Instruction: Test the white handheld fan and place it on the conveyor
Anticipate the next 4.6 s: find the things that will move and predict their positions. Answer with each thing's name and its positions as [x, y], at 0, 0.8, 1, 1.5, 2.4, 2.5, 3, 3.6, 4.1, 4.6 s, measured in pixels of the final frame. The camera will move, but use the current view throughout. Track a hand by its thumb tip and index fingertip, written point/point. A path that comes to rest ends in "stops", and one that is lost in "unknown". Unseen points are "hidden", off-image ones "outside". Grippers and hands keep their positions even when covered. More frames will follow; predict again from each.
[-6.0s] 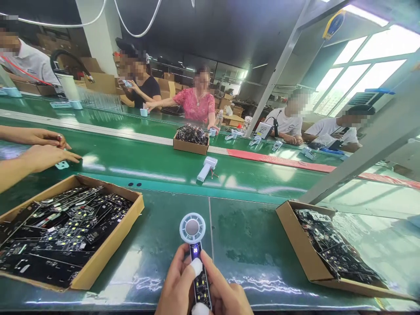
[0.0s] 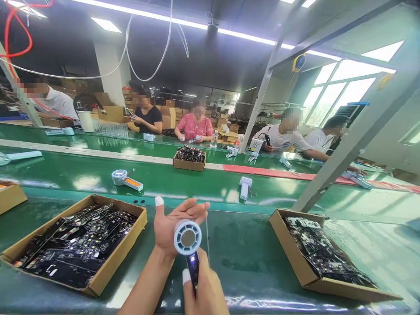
white handheld fan with circuit board and lit display: [191, 255] [211, 183] [212, 183] [215, 187] stops
left hand: [160, 199]/[186, 195] [196, 183]/[205, 184] [204, 197]/[203, 188] [214, 214]/[210, 196] [209, 213]/[210, 197] stops
right hand: [192, 292]/[190, 256] [212, 191]/[206, 186] [213, 186]/[207, 185] [214, 194]/[213, 186] [212, 196]/[208, 192] [213, 195]/[209, 191] stops

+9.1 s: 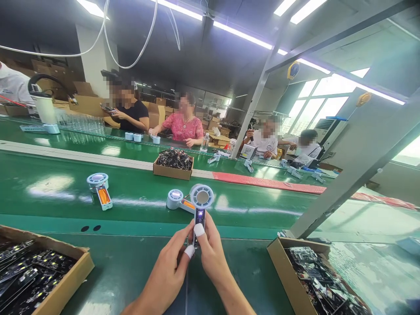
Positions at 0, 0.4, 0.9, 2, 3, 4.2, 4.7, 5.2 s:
white handheld fan with circuit board and lit display: [200, 212] [202, 213] [202, 214] [202, 214] [228, 206] [247, 179] [245, 196] [249, 202]
right hand: [198, 224]/[193, 213] [200, 221]/[195, 216] [201, 223]/[194, 220] [201, 223]/[195, 213] [213, 213]/[212, 214] [243, 185]/[247, 184] [242, 197]/[245, 193] [198, 204]/[202, 202]

